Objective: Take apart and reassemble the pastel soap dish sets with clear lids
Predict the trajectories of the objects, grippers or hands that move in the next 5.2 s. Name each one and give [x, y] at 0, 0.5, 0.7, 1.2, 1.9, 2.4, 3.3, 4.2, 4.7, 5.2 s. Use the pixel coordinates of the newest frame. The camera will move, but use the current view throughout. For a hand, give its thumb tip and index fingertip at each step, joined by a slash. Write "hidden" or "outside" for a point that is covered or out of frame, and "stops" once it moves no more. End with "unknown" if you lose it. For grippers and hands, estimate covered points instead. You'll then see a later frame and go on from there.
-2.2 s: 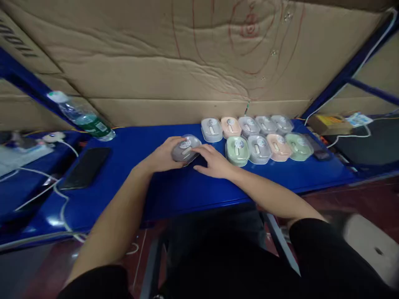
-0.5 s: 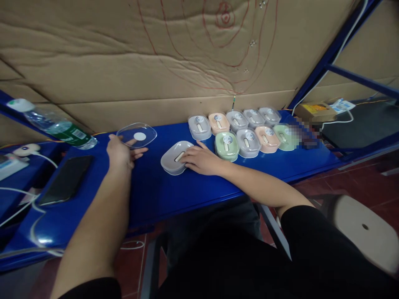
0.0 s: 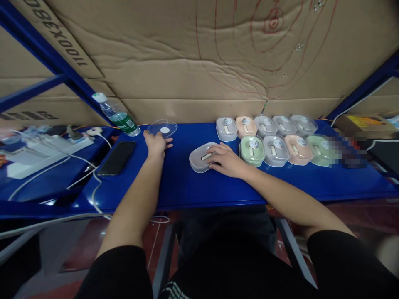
clear soap dish lid: [163, 129] [157, 129] stops
gray slotted soap dish: [203, 158] [204, 159] [205, 157] [206, 146] [181, 128] [181, 129] [178, 130] stops
cream soap dish base: hidden hidden hidden [211, 158] [204, 156] [209, 153] [209, 148] [197, 130] stops
clear soap dish lid: [226, 126] [226, 126] [226, 126] [226, 126] [226, 126] [226, 126] [226, 126] [226, 126] [226, 127] [217, 142]
gray slotted soap dish: [227, 131] [227, 131] [227, 131] [227, 131] [227, 131] [227, 131] [227, 131] [227, 131] [225, 130] [215, 146]
left hand: [161, 132]/[149, 127] [163, 123]/[155, 119] [199, 149]/[195, 131] [205, 161]/[201, 132] [185, 133]/[174, 131] [171, 129]/[171, 130] [179, 135]/[174, 132] [187, 136]/[176, 131] stops
right hand: [209, 166]/[205, 164] [208, 170]/[206, 146] [209, 167]/[209, 142] [211, 163]/[219, 130] [213, 164]/[208, 154] [209, 166]/[211, 153] [214, 161]/[207, 157] [204, 151]/[202, 138] [220, 154]/[220, 135] [210, 160]/[211, 145]

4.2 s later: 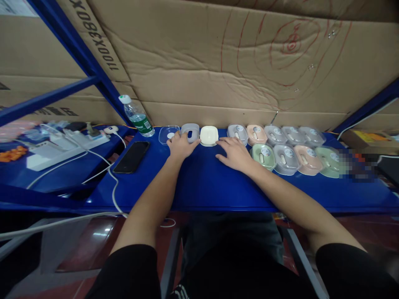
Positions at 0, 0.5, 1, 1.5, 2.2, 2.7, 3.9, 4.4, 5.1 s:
clear soap dish lid: [238, 132] [238, 133] [230, 147] [223, 155] [226, 152] [231, 146] [173, 131] stops
gray slotted soap dish: [238, 135] [237, 136] [229, 151] [223, 159] [227, 160] [227, 160] [223, 157] [224, 157] [226, 148]
left hand: [200, 139]/[189, 134] [200, 143]/[190, 135] [200, 142]/[189, 133] [220, 158]/[217, 138] [215, 151]/[220, 148] [224, 168]/[225, 142] [180, 137]/[166, 132] [181, 139]/[158, 129] [219, 155]/[217, 135]
right hand: [217, 155]/[215, 143] [231, 159]/[232, 141] [223, 164]/[224, 150] [223, 169]/[221, 149] [232, 156]/[232, 143] [245, 138]/[243, 134] [223, 172]/[222, 151] [225, 170]/[222, 149] [226, 158]/[225, 145]

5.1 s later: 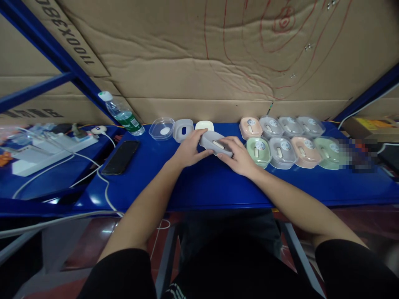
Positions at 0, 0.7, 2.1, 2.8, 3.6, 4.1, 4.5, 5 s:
gray slotted soap dish: [216, 144] [214, 147] [225, 133] [183, 128] stops
cream soap dish base: hidden hidden [218, 161] [211, 165] [212, 135] [204, 128] stops
left hand: [211, 151]/[208, 131] [213, 161]/[209, 133] [212, 151]/[208, 144] [187, 139]/[180, 136] [185, 138]/[179, 135] [183, 138]/[178, 133] stops
right hand: [217, 155]/[216, 141] [214, 159]/[212, 146] [237, 133]/[229, 134] [216, 186]/[208, 162] [215, 150]/[215, 149] [210, 136]/[208, 135] [209, 140]/[209, 137] [208, 139]/[208, 136]

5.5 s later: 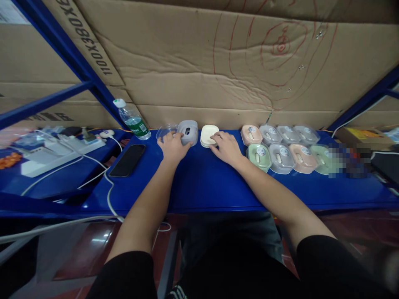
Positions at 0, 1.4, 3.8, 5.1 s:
clear soap dish lid: [259, 154] [221, 156] [167, 131] [168, 133]
green slotted soap dish: [259, 160] [222, 160] [219, 163] [225, 153]
left hand: [191, 143]/[184, 136] [218, 171]/[224, 150] [158, 133]/[160, 132] [223, 171]/[224, 146]
right hand: [211, 145]/[211, 138] [223, 170]/[220, 148] [224, 174]/[218, 156] [223, 163]/[227, 135]

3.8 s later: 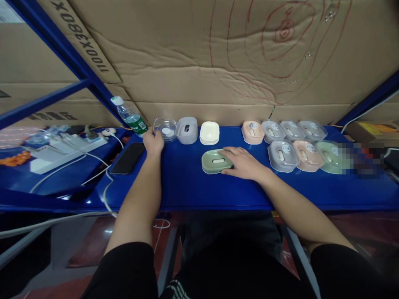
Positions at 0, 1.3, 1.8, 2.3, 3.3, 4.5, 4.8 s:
green slotted soap dish: [216, 161] [223, 151] [221, 148] [204, 125] [185, 124] stops
cream soap dish base: hidden hidden hidden [221, 153] [211, 160] [209, 130] [207, 129]
left hand: [157, 131]/[160, 129] [221, 169]/[223, 144] [217, 163]/[219, 140] [203, 135]/[200, 128] [185, 126]/[174, 122] [191, 139]/[177, 124] [192, 141]/[177, 124]
right hand: [222, 173]/[216, 153] [221, 162]/[226, 132] [222, 157]/[228, 129] [221, 153]/[227, 140] [226, 153]/[225, 154] [217, 141]/[219, 133] [211, 143]/[213, 132]

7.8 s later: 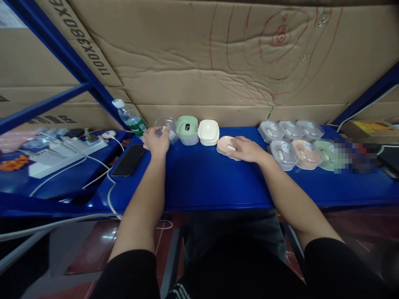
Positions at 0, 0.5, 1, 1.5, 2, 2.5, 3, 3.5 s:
pink slotted soap dish: [229, 148] [227, 142] [222, 150] [221, 146] [230, 139] [191, 109] [187, 122] [187, 123]
cream soap dish base: hidden hidden hidden [228, 158] [228, 158] [228, 158] [220, 160] [216, 160]
left hand: [167, 129]/[162, 130] [167, 127]/[150, 124] [221, 161]/[219, 136] [218, 160]/[217, 138] [217, 154]/[216, 132] [192, 132]/[186, 126] [190, 134]/[180, 125] [190, 136]/[181, 128]
right hand: [227, 154]/[229, 146] [226, 152]/[227, 134] [219, 160]/[217, 139] [219, 154]/[221, 133] [250, 122]/[243, 136] [227, 144]/[230, 135] [222, 164]/[219, 153] [223, 176]/[221, 172]

